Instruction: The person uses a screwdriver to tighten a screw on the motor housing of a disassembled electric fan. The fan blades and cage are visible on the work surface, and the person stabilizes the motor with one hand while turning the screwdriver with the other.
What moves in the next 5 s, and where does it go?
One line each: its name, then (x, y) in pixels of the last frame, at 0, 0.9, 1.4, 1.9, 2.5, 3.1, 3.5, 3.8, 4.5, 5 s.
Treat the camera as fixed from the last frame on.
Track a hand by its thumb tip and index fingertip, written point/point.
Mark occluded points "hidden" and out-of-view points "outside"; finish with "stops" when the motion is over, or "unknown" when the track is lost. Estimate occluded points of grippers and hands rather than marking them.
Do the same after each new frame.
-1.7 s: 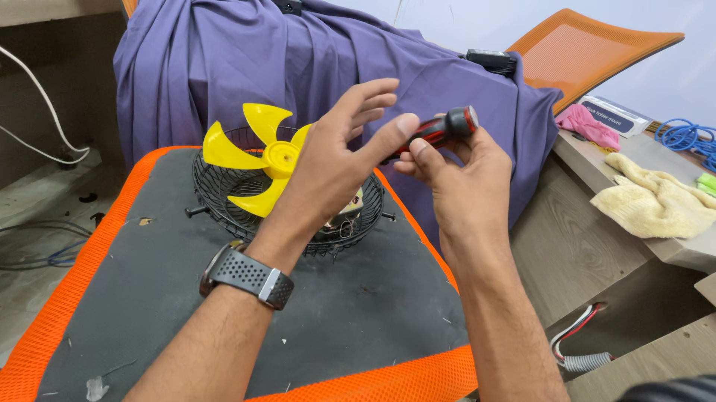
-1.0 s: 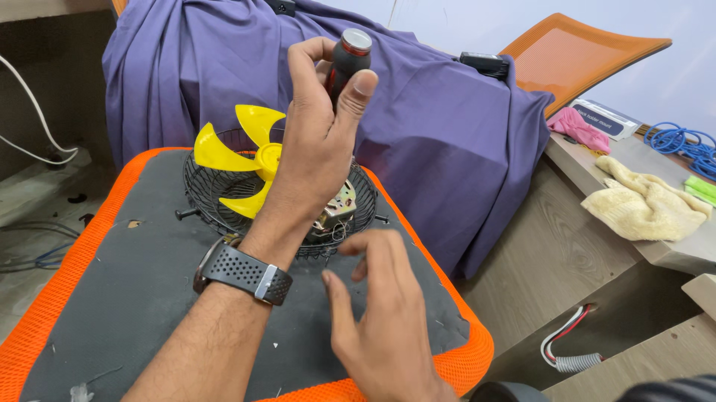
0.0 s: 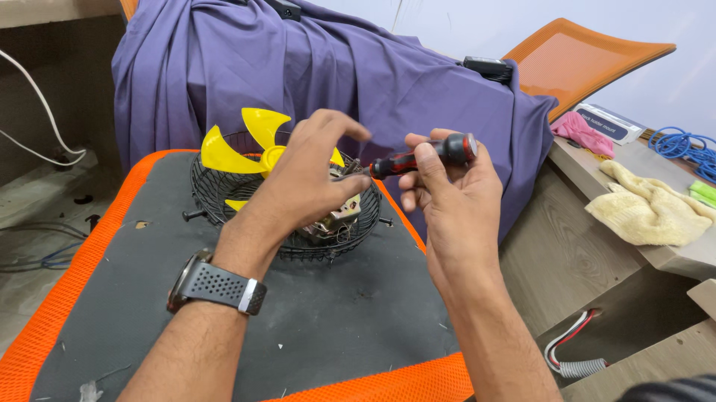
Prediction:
left hand: (369, 187)/(360, 138) (337, 198)/(324, 166) (334, 194)/(329, 172) stops
right hand: (423, 141)/(434, 129) (409, 146)/(428, 130) (410, 152)/(431, 132) (411, 153)/(431, 142) (414, 151)/(429, 139) (414, 157)/(430, 141) (414, 159)/(429, 146) (411, 155)/(429, 142) (418, 155)/(438, 145) (416, 156)/(430, 149)

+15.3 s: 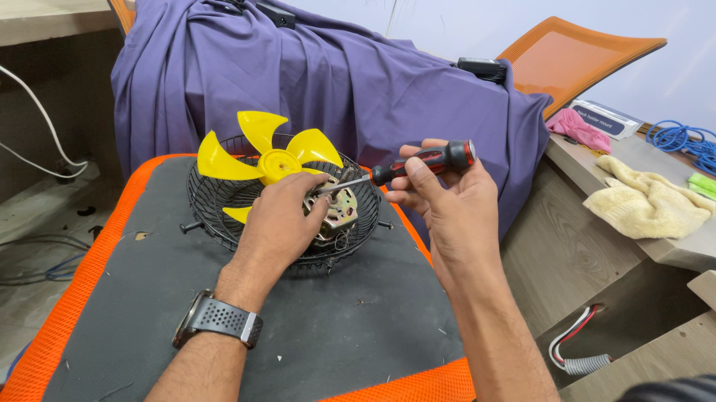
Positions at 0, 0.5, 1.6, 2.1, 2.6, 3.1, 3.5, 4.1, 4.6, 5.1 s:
left hand: (326, 200)/(324, 179) (325, 200)/(324, 179) (349, 232)/(306, 168) (337, 243)/(307, 169) (329, 245)/(305, 174) (340, 239)/(304, 173) (341, 239)/(304, 173) (348, 218)/(312, 172) (347, 216)/(312, 171) (340, 211)/(312, 172)

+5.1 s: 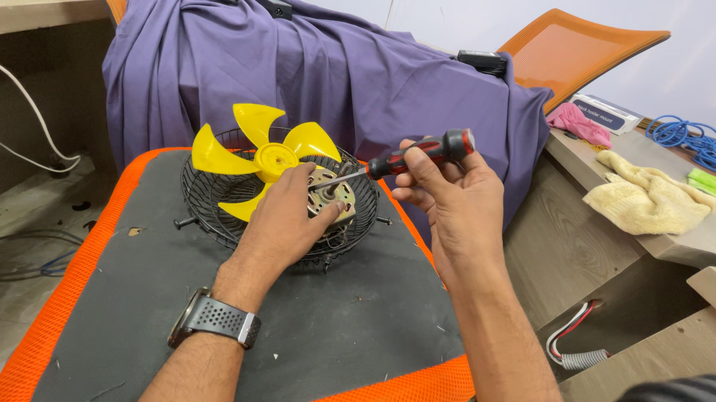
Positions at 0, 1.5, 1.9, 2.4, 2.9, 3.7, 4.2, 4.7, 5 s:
left hand: (338, 206)/(310, 166) (340, 210)/(308, 172) (338, 205)/(312, 174) (336, 204)/(312, 174) (329, 197)/(308, 174) (331, 198)/(309, 173) (330, 197)/(309, 171) (316, 194)/(304, 171) (317, 195)/(305, 172)

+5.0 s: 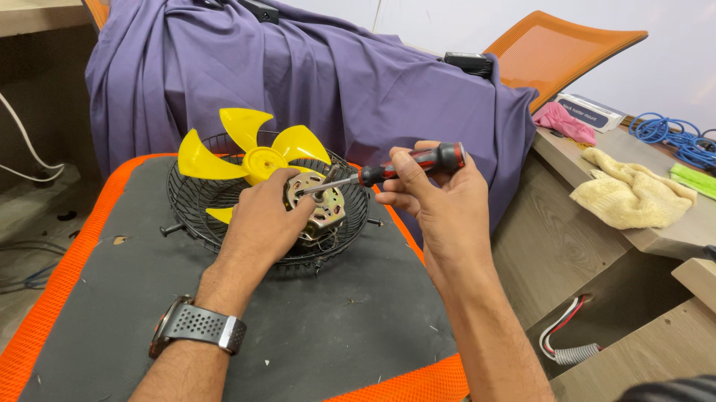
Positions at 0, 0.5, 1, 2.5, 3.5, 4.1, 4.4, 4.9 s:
left hand: (307, 199)/(295, 176) (307, 200)/(293, 177) (292, 188)/(294, 174) (293, 189)/(293, 174) (293, 189)/(293, 173) (294, 192)/(293, 174) (295, 189)/(283, 182) (296, 189)/(282, 183)

